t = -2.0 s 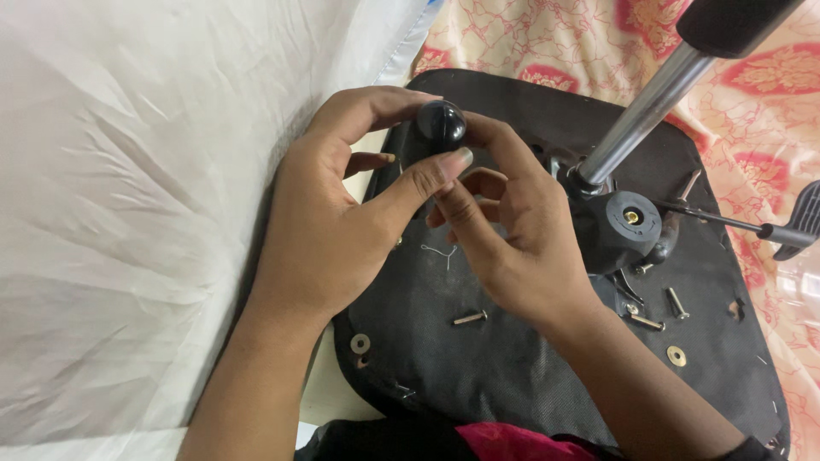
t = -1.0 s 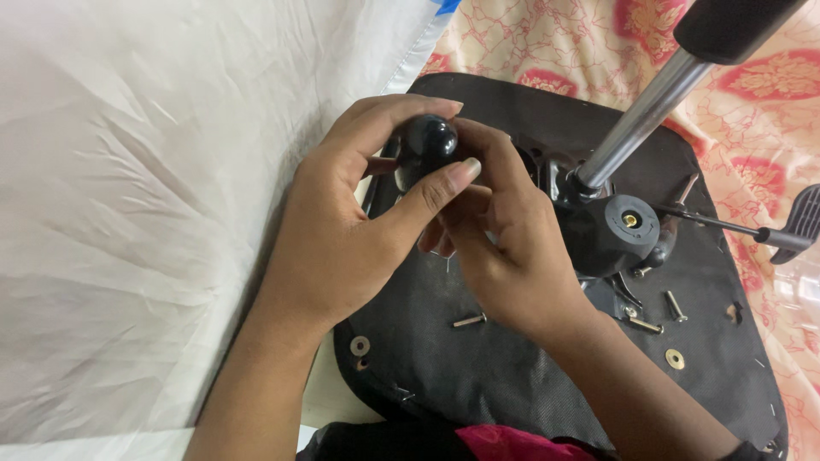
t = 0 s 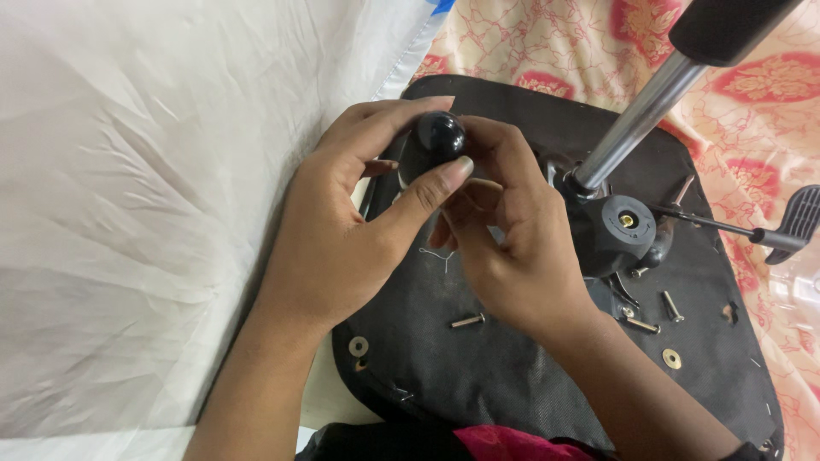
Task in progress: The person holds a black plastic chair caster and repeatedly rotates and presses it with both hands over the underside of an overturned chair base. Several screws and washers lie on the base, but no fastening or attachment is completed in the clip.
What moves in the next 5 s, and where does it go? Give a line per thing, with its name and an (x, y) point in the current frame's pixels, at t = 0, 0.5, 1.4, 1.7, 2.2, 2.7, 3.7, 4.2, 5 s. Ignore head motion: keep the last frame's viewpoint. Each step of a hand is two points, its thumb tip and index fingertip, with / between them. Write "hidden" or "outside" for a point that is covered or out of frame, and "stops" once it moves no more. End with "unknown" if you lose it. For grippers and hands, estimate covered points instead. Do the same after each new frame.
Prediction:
screwdriver with glossy black rounded handle: (433, 142) (440, 160) (446, 154) (440, 152) (447, 140) (440, 151) (442, 151) (448, 153) (441, 142)
left hand: (462, 172)/(447, 115) (476, 200)/(430, 149) (472, 188)/(430, 146) (474, 189)/(441, 136) (463, 175)/(443, 122) (478, 189)/(445, 135) (478, 191)/(444, 140) (474, 192)/(442, 138) (459, 181)/(444, 126)
right hand: (445, 194)/(447, 128) (432, 205)/(464, 142) (428, 203)/(465, 130) (441, 201)/(462, 137) (444, 193)/(459, 128) (443, 200)/(464, 144) (444, 199)/(465, 144) (431, 221)/(460, 134) (450, 205)/(471, 118)

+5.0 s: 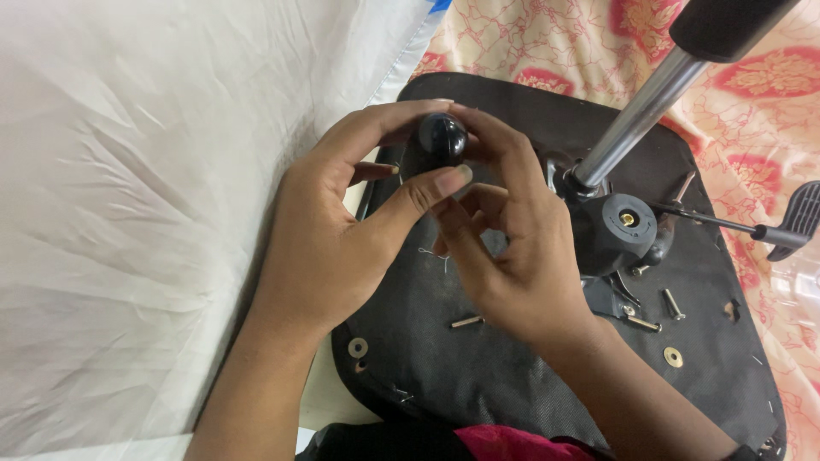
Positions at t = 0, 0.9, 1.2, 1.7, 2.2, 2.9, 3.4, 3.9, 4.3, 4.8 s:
screwdriver with glossy black rounded handle: (437, 142) (437, 150) (445, 159) (419, 162) (449, 165) (433, 147) (442, 166) (441, 148) (444, 172) (448, 155)
left hand: (455, 182)/(439, 126) (462, 187)/(449, 114) (471, 202)/(450, 129) (479, 195)/(447, 134) (475, 205)/(445, 148) (453, 171)/(454, 128) (469, 209)/(434, 152) (462, 188)/(452, 117) (477, 218)/(427, 157) (463, 186)/(456, 117)
right hand: (447, 206)/(468, 118) (437, 207)/(451, 121) (422, 213)/(463, 131) (428, 208)/(440, 132) (427, 214)/(468, 135) (434, 205)/(441, 125) (429, 203)/(454, 155) (450, 204)/(447, 131) (434, 217)/(472, 151) (454, 227)/(442, 127)

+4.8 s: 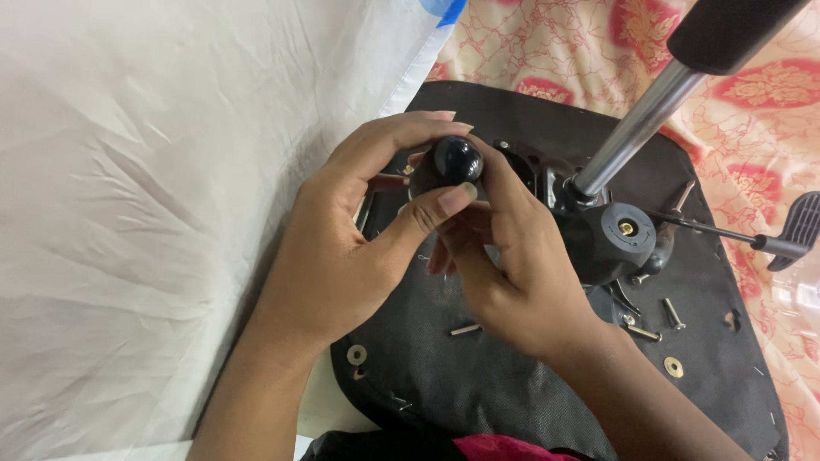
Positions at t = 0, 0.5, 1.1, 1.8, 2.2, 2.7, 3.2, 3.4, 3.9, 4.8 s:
screwdriver with glossy black rounded handle: (450, 164) (443, 176) (445, 174) (456, 158) (465, 177) (455, 175) (465, 159) (465, 157) (455, 175) (440, 160)
left hand: (463, 195)/(456, 128) (492, 213)/(456, 133) (476, 210)/(451, 147) (474, 186)/(463, 125) (488, 213)/(454, 167) (491, 213)/(435, 170) (480, 191)/(454, 140) (487, 180)/(462, 130) (480, 212)/(446, 157) (472, 191)/(430, 138)
right hand: (456, 234)/(444, 136) (440, 222)/(463, 155) (436, 239)/(448, 147) (439, 209)/(458, 141) (441, 216)/(470, 157) (442, 215)/(481, 161) (448, 207)/(465, 157) (446, 209)/(462, 146) (437, 214)/(483, 163) (439, 212)/(474, 147)

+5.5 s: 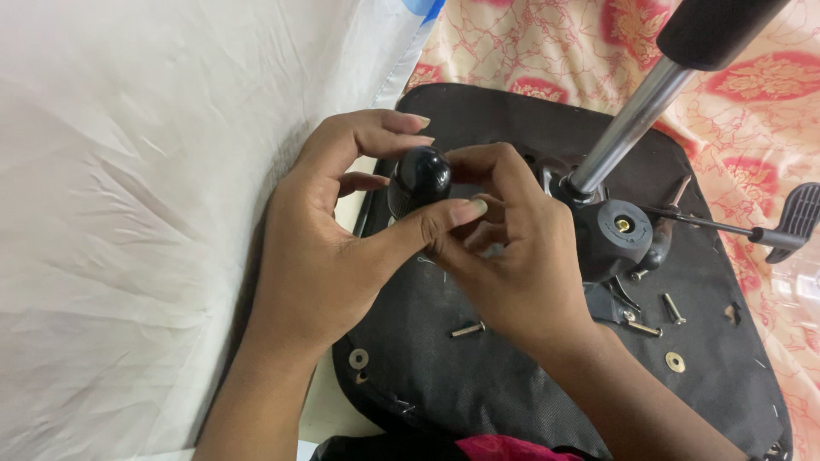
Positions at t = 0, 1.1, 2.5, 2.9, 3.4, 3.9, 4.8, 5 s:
screwdriver with glossy black rounded handle: (419, 179) (428, 167) (445, 150) (427, 147) (436, 140) (437, 145) (407, 152) (415, 138)
left hand: (466, 214)/(417, 153) (457, 203)/(439, 150) (454, 174)/(437, 133) (435, 172)/(427, 125) (444, 169)/(418, 131) (453, 182)/(425, 127) (463, 182)/(410, 137) (441, 169)/(417, 116)
right hand: (422, 215)/(452, 165) (431, 214)/(436, 165) (425, 194)/(440, 142) (399, 217)/(423, 137) (435, 191)/(445, 134) (412, 189)/(463, 130) (424, 208)/(436, 141) (426, 191)/(425, 138)

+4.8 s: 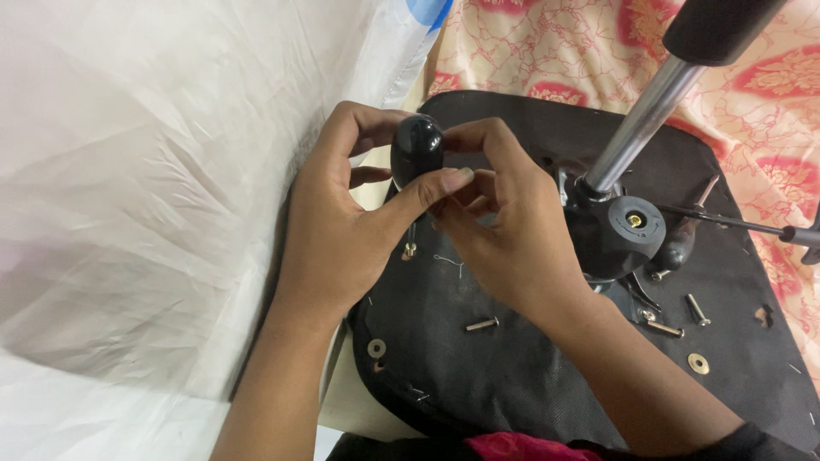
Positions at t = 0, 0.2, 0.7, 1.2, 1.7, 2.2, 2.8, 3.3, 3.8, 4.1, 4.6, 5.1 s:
screwdriver with glossy black rounded handle: (418, 151) (424, 139) (427, 154) (438, 149) (432, 152) (428, 149) (439, 146) (441, 143) (436, 142) (445, 148) (433, 148) (427, 158)
left hand: (464, 174)/(420, 138) (444, 161)/(425, 120) (467, 189)/(425, 138) (461, 172)/(432, 137) (457, 183)/(430, 125) (446, 169)/(436, 121) (454, 168)/(428, 138) (460, 165)/(432, 137) (454, 154)/(431, 90) (467, 178)/(438, 124) (449, 174)/(432, 127) (468, 180)/(439, 142)
right hand: (434, 202)/(443, 142) (436, 187)/(434, 141) (424, 199)/(440, 140) (425, 208)/(435, 146) (425, 195)/(446, 144) (426, 192)/(427, 138) (447, 187)/(452, 138) (438, 192)/(466, 138) (445, 191)/(436, 134) (433, 185)/(462, 147) (433, 199)/(431, 152) (429, 199)/(440, 154)

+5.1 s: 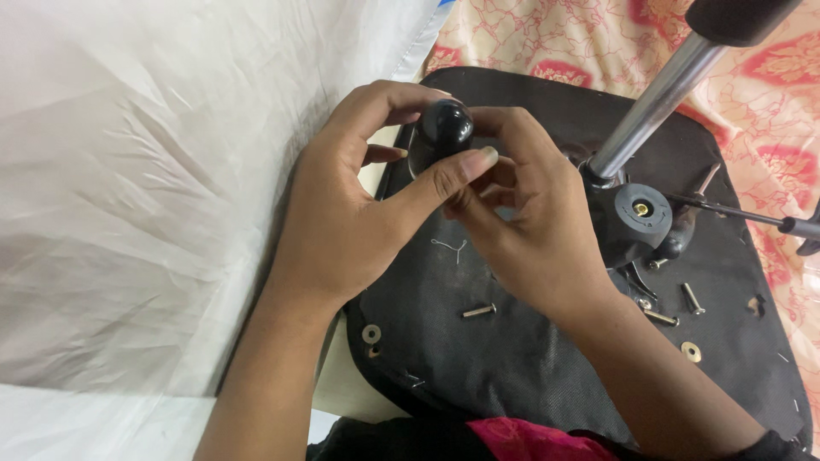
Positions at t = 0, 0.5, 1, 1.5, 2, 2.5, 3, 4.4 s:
screwdriver with glossy black rounded handle: (441, 132) (441, 131) (439, 130) (446, 133) (454, 117) (456, 117) (454, 127) (458, 145)
left hand: (490, 158)/(456, 114) (481, 172)/(435, 116) (469, 154)/(456, 98) (486, 167)/(451, 102) (477, 148)/(440, 97) (463, 149)/(452, 97) (489, 168)/(446, 112) (489, 195)/(444, 124)
right hand: (440, 179)/(453, 129) (439, 196)/(444, 125) (462, 196)/(439, 105) (440, 180)/(458, 146) (435, 179)/(443, 127) (455, 171)/(440, 135) (434, 186)/(442, 138) (433, 205)/(460, 145)

